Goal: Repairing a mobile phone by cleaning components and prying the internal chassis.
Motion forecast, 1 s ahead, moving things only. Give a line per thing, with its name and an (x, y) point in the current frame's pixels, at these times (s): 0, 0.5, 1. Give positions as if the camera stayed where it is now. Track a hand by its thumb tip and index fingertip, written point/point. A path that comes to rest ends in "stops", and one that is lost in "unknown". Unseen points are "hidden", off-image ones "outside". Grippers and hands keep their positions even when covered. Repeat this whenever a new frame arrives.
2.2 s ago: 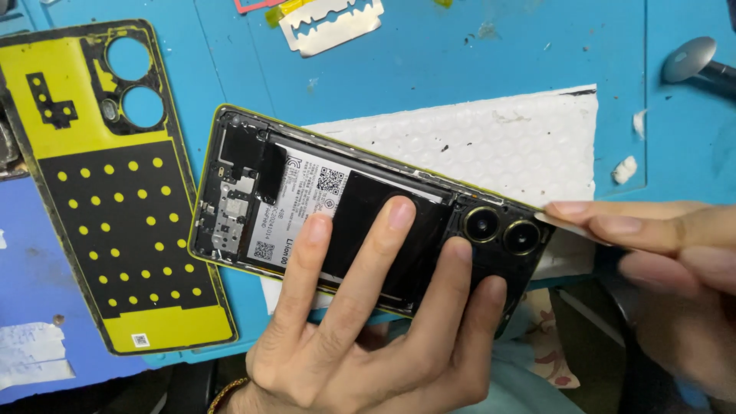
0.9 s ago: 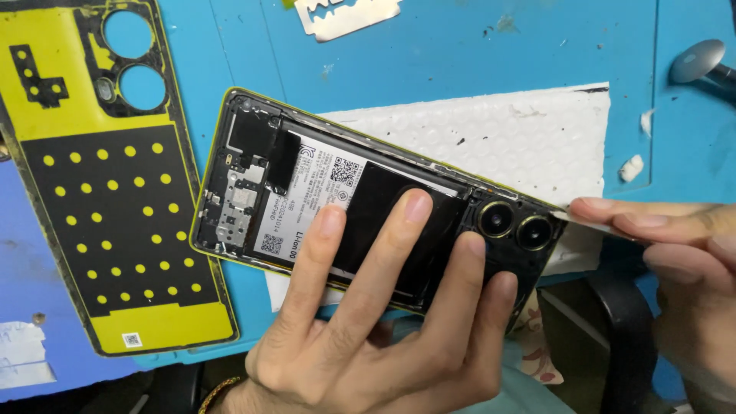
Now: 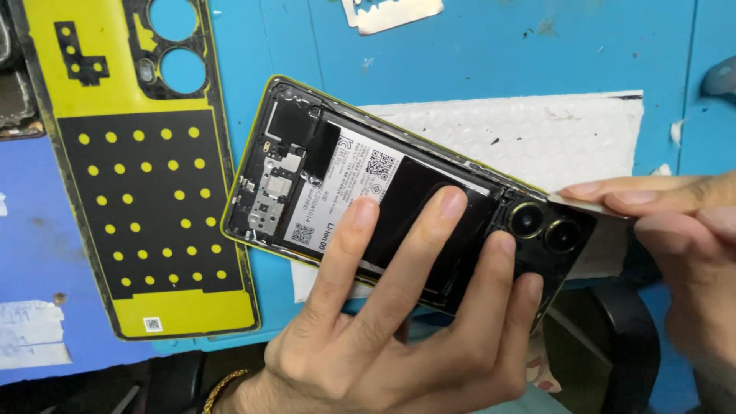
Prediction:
thin flat metal pry tool: (588, 207) (603, 203) (588, 204)
left hand: (523, 303)/(527, 275) (503, 273)/(525, 275) (496, 269)/(530, 275)
right hand: (672, 216)/(655, 200) (676, 200)/(636, 194) (670, 194)/(627, 196)

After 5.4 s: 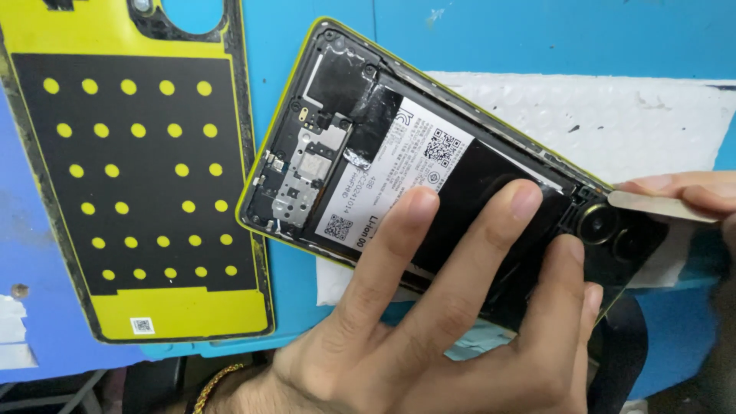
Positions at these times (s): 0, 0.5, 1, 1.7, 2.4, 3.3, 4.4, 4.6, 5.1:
opened yellow-edged smartphone: (445, 199) (451, 201) (426, 212) (428, 215) (435, 223) (429, 234) (439, 235) stops
thin flat metal pry tool: hidden hidden (646, 209) (653, 217) (660, 236) (638, 236) (644, 233) (633, 226) (649, 227)
left hand: (562, 286)/(572, 291) (552, 293)/(559, 295) (599, 306)/(616, 314) (559, 307)/(583, 318) (561, 323)/(590, 317) (556, 320)/(601, 324) (554, 325)/(578, 330) (554, 330)/(571, 319) (558, 306)/(569, 314)

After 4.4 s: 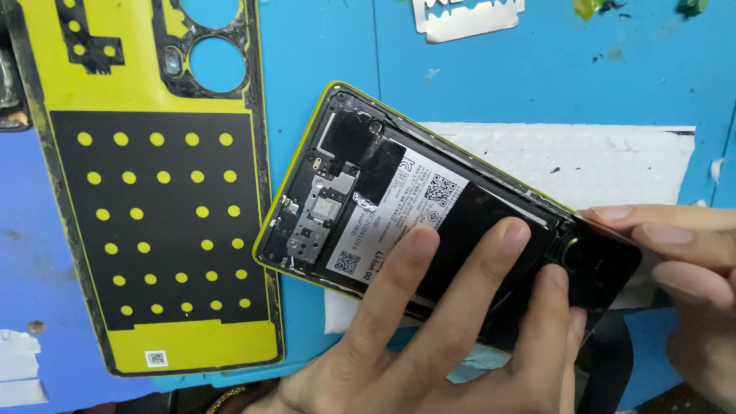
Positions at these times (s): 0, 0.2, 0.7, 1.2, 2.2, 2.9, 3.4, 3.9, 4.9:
thin flat metal pry tool: (621, 236) (611, 229) (624, 229) (609, 200) (603, 233) (601, 223) (661, 213) (634, 230) (613, 228)
left hand: (547, 312)/(567, 312) (547, 315)/(561, 301) (549, 292)/(558, 294) (562, 300)/(556, 306) (544, 304)/(576, 306) (562, 303)/(569, 310) (526, 299)/(579, 305) (547, 310)/(573, 302) (553, 296)/(588, 296)
right hand: (676, 265)/(657, 237) (668, 247)/(645, 233) (679, 261)/(656, 229) (701, 238)/(654, 198) (672, 265)/(635, 232) (667, 267)/(662, 230) (718, 205)/(674, 197) (706, 233)/(652, 211) (681, 229)/(651, 216)

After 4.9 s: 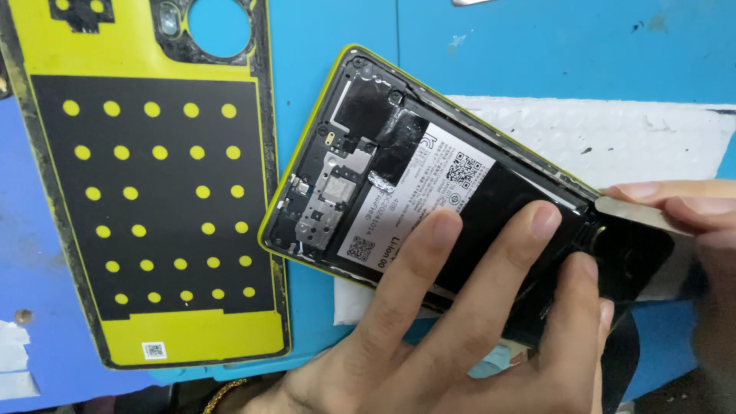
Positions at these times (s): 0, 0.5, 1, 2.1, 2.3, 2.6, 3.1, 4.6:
opened yellow-edged smartphone: (459, 214) (466, 215) (474, 218) (478, 212) (473, 210) (474, 210) (477, 212) (479, 216)
thin flat metal pry tool: (642, 215) (670, 219) (668, 217) (666, 216) (652, 209) (654, 210) stops
left hand: (596, 284)/(642, 285) (586, 275)/(628, 280) (591, 275)/(640, 283) (567, 279)/(542, 303) (555, 275)/(531, 302) (561, 275)/(533, 301) (569, 278)/(536, 304) (565, 278)/(539, 303)
right hand: (719, 217)/(685, 203) (716, 239)/(686, 198) (734, 226)/(695, 200) (709, 262)/(700, 209) (687, 242)/(694, 209) (709, 252)/(693, 211) (696, 246)/(696, 219) (728, 243)/(701, 215)

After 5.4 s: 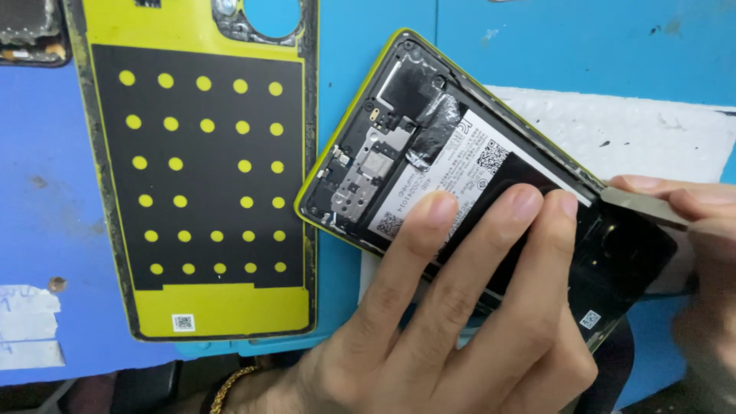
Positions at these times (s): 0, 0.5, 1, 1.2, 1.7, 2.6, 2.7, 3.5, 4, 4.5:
thin flat metal pry tool: (644, 206) (644, 207) (639, 208) (632, 208) (625, 203) (638, 204) (625, 198) (618, 196) (625, 194) (627, 195)
left hand: (567, 264)/(539, 285) (568, 269)/(539, 287) (560, 263)/(533, 287) (555, 261)/(531, 287) (554, 263)/(529, 283) (563, 263)/(535, 288) (561, 267)/(533, 286) (546, 264)/(528, 287) (554, 265)/(528, 292) (567, 269)/(529, 294)
right hand: (662, 250)/(675, 203) (682, 254)/(675, 210) (685, 234)/(676, 212) (676, 235)/(672, 208) (660, 245)/(662, 209) (689, 237)/(674, 208) (682, 236)/(664, 205) (669, 234)/(664, 213) (679, 237)/(666, 212) (679, 231)/(665, 206)

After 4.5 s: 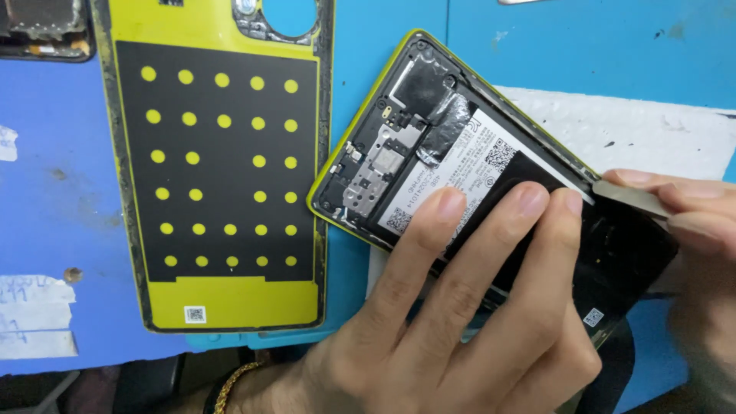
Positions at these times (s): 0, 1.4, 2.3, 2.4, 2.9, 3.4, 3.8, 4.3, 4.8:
left hand: (576, 267)/(539, 290) (564, 270)/(537, 292) (578, 282)/(544, 300) (574, 282)/(539, 296) (568, 276)/(536, 296) (569, 277)/(537, 297) (576, 283)/(540, 302) (572, 280)/(537, 310) (575, 282)/(542, 307)
right hand: (682, 233)/(668, 209) (688, 243)/(676, 219) (707, 236)/(680, 213) (684, 240)/(683, 217) (677, 230)/(673, 213) (679, 227)/(674, 210) (696, 234)/(672, 217) (706, 232)/(676, 210) (705, 233)/(679, 213)

